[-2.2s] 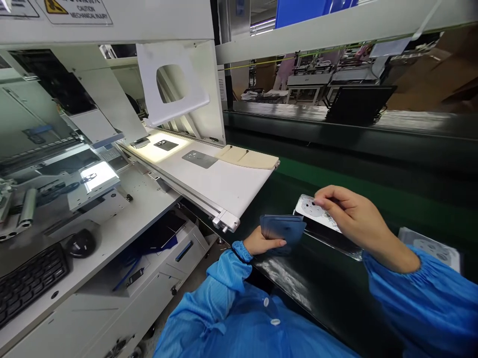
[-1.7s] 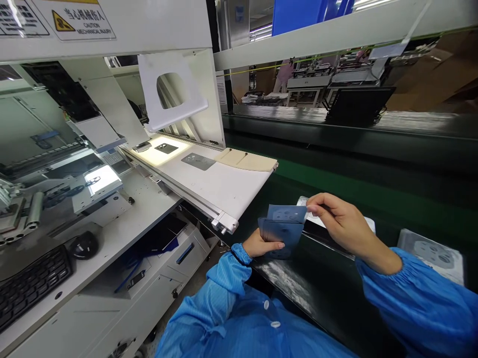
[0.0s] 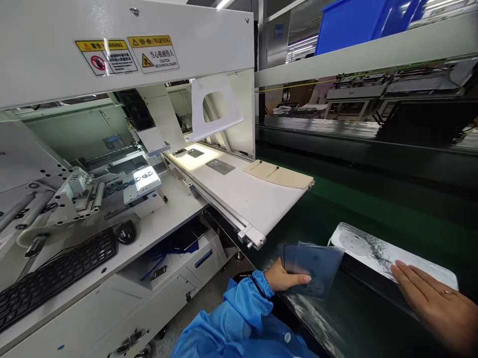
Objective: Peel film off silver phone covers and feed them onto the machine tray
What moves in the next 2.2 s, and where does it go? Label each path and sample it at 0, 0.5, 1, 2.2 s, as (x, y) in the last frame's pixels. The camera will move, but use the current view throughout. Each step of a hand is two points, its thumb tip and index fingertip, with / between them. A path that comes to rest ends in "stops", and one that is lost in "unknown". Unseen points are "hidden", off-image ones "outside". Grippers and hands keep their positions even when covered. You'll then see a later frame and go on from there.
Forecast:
bunch of bluish protective films: (312, 267) (314, 276) (300, 273) (300, 274)
silver phone back cover: (388, 261) (313, 219) (258, 188) (261, 186)
left hand: (312, 280)/(312, 264) (312, 292)/(311, 279) (302, 286)/(308, 269) (302, 281)/(305, 266)

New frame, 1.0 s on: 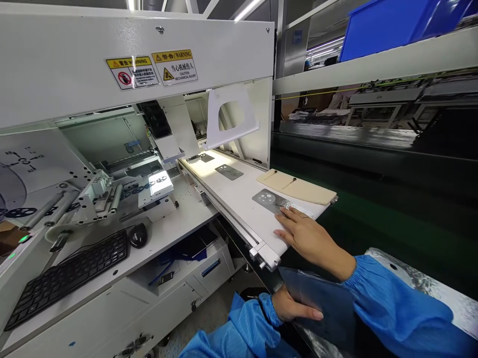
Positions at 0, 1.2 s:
right hand: (275, 228)/(274, 215) (293, 224)/(290, 223)

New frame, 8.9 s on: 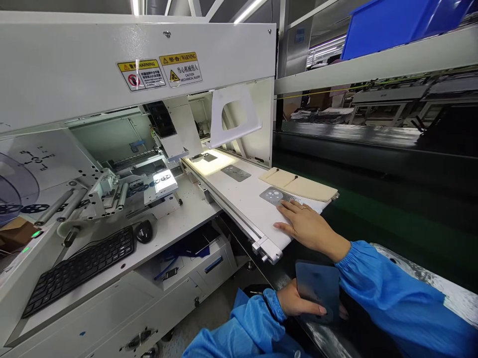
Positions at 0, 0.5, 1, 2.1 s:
bunch of bluish protective films: (317, 290) (317, 291) (332, 299) hidden
left hand: (330, 320)/(342, 309) (330, 318)/(341, 309) (334, 324)/(345, 318) (391, 306)/(404, 251)
right hand: (273, 222)/(276, 205) (280, 224)/(281, 208) (355, 283)/(335, 275) (471, 340)/(454, 305)

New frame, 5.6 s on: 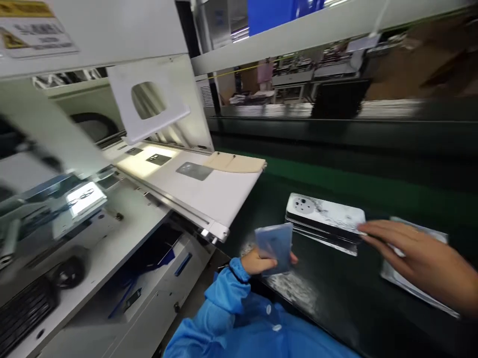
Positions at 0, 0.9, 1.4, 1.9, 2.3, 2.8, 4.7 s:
bunch of bluish protective films: (274, 248) (263, 247) (272, 254) (274, 249) (272, 251) (272, 251) (281, 246)
silver phone back cover: (326, 212) (327, 216) (291, 204) (255, 191) (228, 182) (221, 183) (217, 181)
left hand: (282, 264)/(295, 251) (278, 270)/(282, 251) (276, 272)/(291, 257) (271, 267)/(291, 252) (271, 266)/(290, 258) (274, 271)/(288, 265) (277, 264)/(285, 247)
right hand: (366, 241)/(351, 233) (342, 233)/(333, 223) unknown

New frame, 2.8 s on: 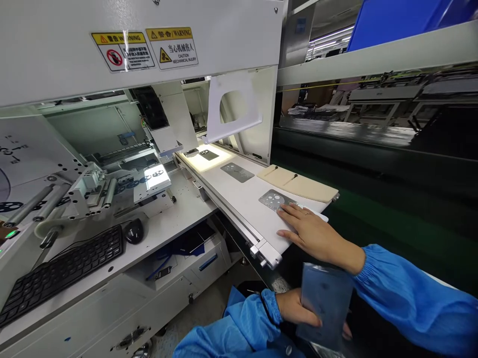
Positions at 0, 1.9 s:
bunch of bluish protective films: (325, 305) (347, 308)
left hand: (329, 335)/(347, 335) (328, 324)/(342, 307)
right hand: (276, 229)/(274, 210) (406, 319)/(375, 307)

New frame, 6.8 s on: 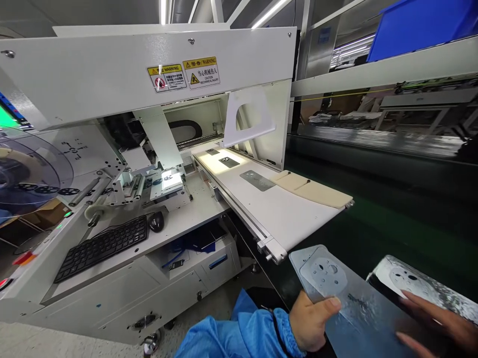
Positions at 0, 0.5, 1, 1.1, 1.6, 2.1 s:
bunch of bluish protective films: (351, 308) (335, 306) (324, 302) (324, 302) stops
silver phone back cover: (358, 306) (334, 257) (314, 218) (311, 211) (300, 210) (290, 205)
left hand: (340, 303)/(344, 282) (315, 286)/(337, 286) (318, 288)/(344, 306) (317, 289)/(343, 306) (318, 289)/(347, 305) (318, 291)/(336, 298)

